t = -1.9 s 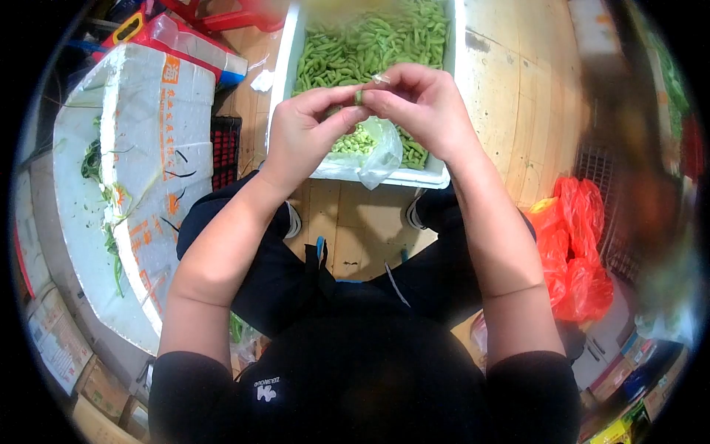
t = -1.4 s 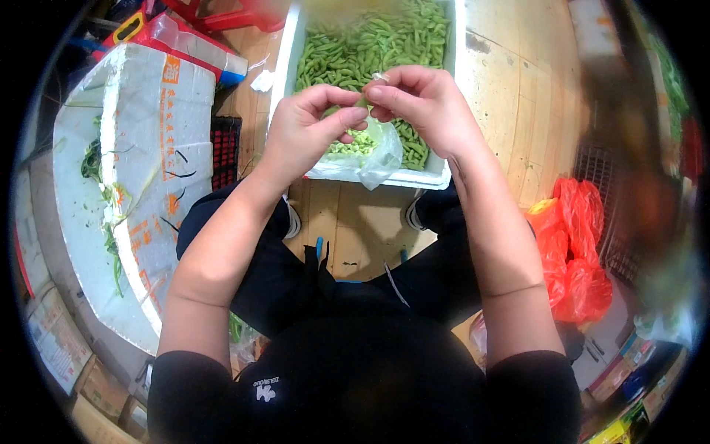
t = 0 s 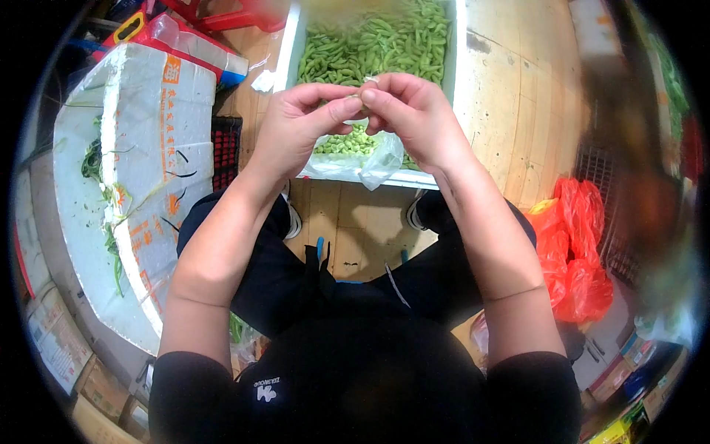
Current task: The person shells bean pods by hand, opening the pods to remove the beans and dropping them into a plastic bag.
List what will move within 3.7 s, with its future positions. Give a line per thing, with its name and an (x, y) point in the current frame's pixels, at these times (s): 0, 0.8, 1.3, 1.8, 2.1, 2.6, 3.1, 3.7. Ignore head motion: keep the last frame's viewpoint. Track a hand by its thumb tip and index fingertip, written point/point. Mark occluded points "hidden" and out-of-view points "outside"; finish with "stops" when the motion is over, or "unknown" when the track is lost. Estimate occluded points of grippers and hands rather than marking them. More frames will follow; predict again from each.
green bean pod: (359, 98) (361, 94) (363, 88) (367, 88) (358, 98) (361, 101) (370, 90) (384, 72)
left hand: (350, 104)/(359, 90) (329, 96)/(345, 85) (326, 98)/(345, 84) (339, 90)/(344, 77) (355, 106)/(355, 93) (348, 99)/(360, 96) (329, 90)/(349, 88) (352, 124)/(357, 124)
right hand: (366, 92)/(361, 101) (380, 79)/(372, 85) (391, 68)/(388, 74) (389, 75)/(387, 80) (368, 90)/(371, 95) (371, 90)/(374, 92) (383, 78)/(381, 81) (387, 83)/(377, 75)

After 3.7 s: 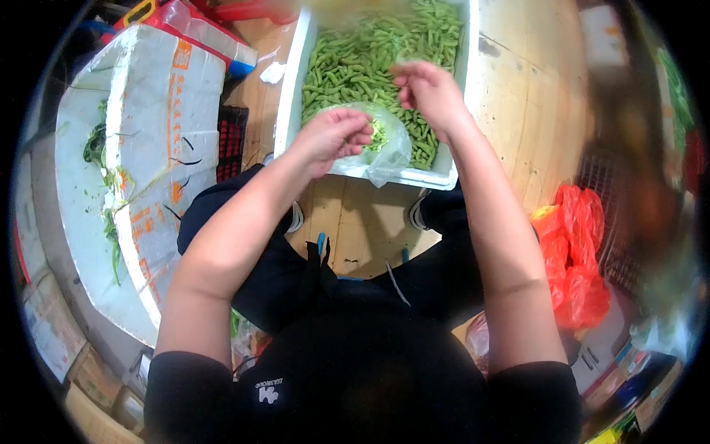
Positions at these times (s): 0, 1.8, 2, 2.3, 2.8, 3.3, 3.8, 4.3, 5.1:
green bean pod: hidden hidden hidden hidden hidden hidden hidden (340, 106) (369, 61)
clear plastic bag of shelled beans: (377, 140) (377, 140) (377, 140) (377, 140) (352, 137) (349, 135) (362, 142) stops

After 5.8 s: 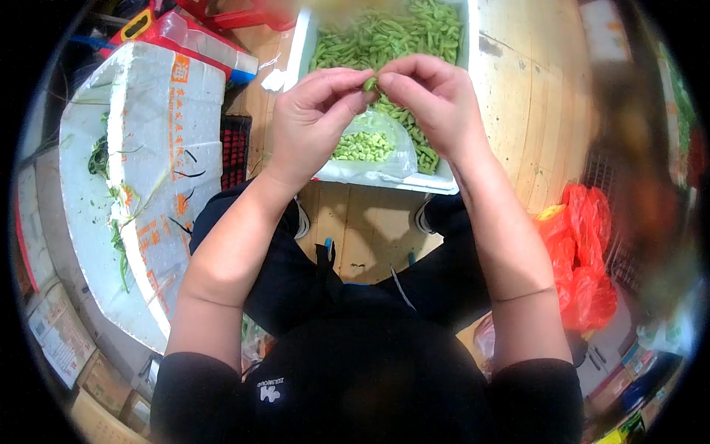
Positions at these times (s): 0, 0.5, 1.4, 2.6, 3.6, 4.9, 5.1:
green bean pod: (371, 83) (371, 82) (365, 81) (374, 94) (376, 90) (369, 104) (376, 100)
left hand: (362, 96)/(369, 76) (359, 87)/(362, 72) (361, 96)/(364, 80) (371, 106)/(375, 96) (357, 91)/(365, 87) (365, 94)/(367, 80) (369, 96)/(368, 76)
right hand: (386, 81)/(379, 77) (386, 81)/(377, 67) (382, 85)/(373, 79) (384, 96)/(383, 95) (393, 87)/(391, 83) (380, 111)/(383, 98) (388, 102)/(384, 93)

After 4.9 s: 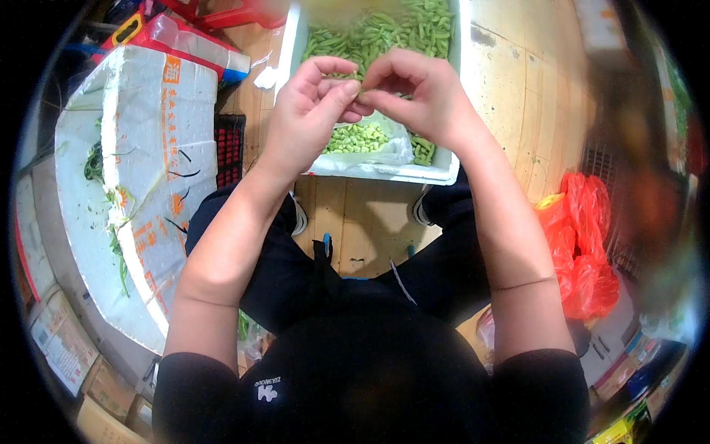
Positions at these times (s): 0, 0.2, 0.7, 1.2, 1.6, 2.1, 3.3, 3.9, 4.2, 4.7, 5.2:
handful of green bean pods: hidden hidden hidden hidden hidden hidden hidden (316, 79) (336, 60) (342, 92) (321, 85)
left hand: (354, 83)/(356, 69) (358, 84)/(357, 65) (350, 80)/(345, 65) (351, 86)/(344, 78) (314, 80)/(312, 72) (92, 227)/(81, 218) (318, 93)/(322, 88) (315, 70)/(320, 60) (329, 63)/(332, 43) (339, 79)/(345, 62) (322, 66)/(328, 56)
right hand: (370, 99)/(372, 86) (377, 90)/(373, 82) (374, 96)/(364, 83) (379, 109)/(371, 99) (369, 126)/(363, 117) (417, 77)/(422, 80) (423, 96)/(430, 96) (422, 92)/(423, 92) (414, 93)/(407, 81) (389, 88)/(384, 79) (377, 88)/(375, 77)

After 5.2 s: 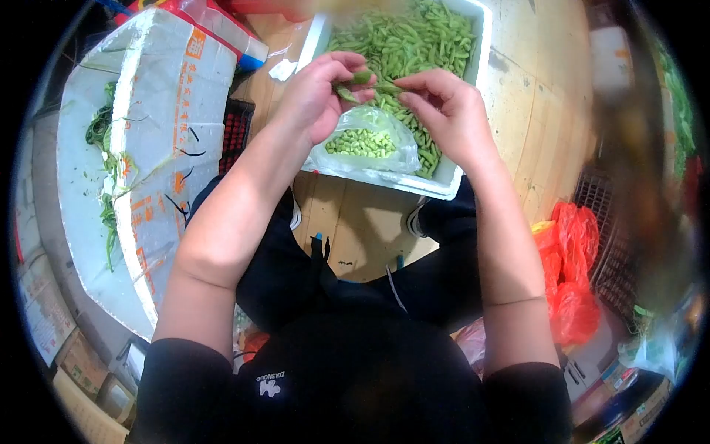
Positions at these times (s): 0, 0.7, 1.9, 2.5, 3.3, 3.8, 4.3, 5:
green bean pod: (388, 88) (402, 94) (405, 80) (407, 87) (409, 80) (399, 87) (405, 82) (388, 88)
left hand: (355, 68)/(361, 59) (400, 97)/(395, 101) (397, 81)/(398, 79) (402, 96)/(404, 84) (399, 86)/(400, 77) (395, 90)/(398, 87) (398, 92)/(397, 84) (378, 95)/(378, 82)
right hand: (406, 98)/(405, 88) (411, 101)/(413, 95) (412, 87)/(408, 79) (424, 85)/(413, 83) (436, 72)/(426, 71) (410, 94)/(408, 79) (427, 77)/(416, 68) (404, 97)/(399, 82)

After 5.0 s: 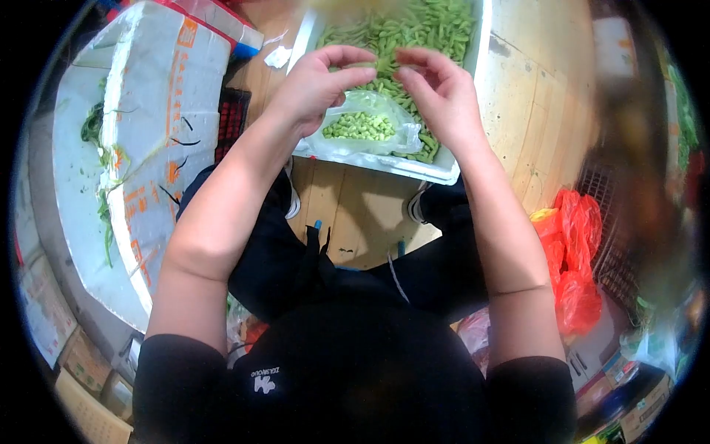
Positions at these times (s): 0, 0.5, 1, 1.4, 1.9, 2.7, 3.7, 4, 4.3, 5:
green bean pod: (384, 67) (388, 70) (382, 80) (391, 76) (390, 71) (382, 74) (322, 59) (162, 94) (54, 169) hidden
handful of green bean pods: hidden (337, 112) (335, 116) (333, 119) (331, 113) (336, 109) (303, 99) (244, 84) (74, 178) (359, 107)
left hand: (373, 74)/(373, 61) (379, 63)/(381, 58) (374, 71)/(378, 65) (380, 79)/(384, 68) (374, 73)/(379, 63) (372, 73)/(376, 68) (316, 55)/(326, 53) (234, 40)/(246, 32) (58, 166)/(61, 168) (321, 62)/(347, 62)
right hand: (400, 75)/(395, 60) (398, 77)/(398, 75) (391, 81)/(392, 78) (397, 81)/(395, 82) (407, 71)/(402, 66) (390, 81)/(390, 68) (375, 125)/(375, 119) (378, 105)/(385, 101) (390, 103)/(393, 99) (390, 142)/(379, 108)

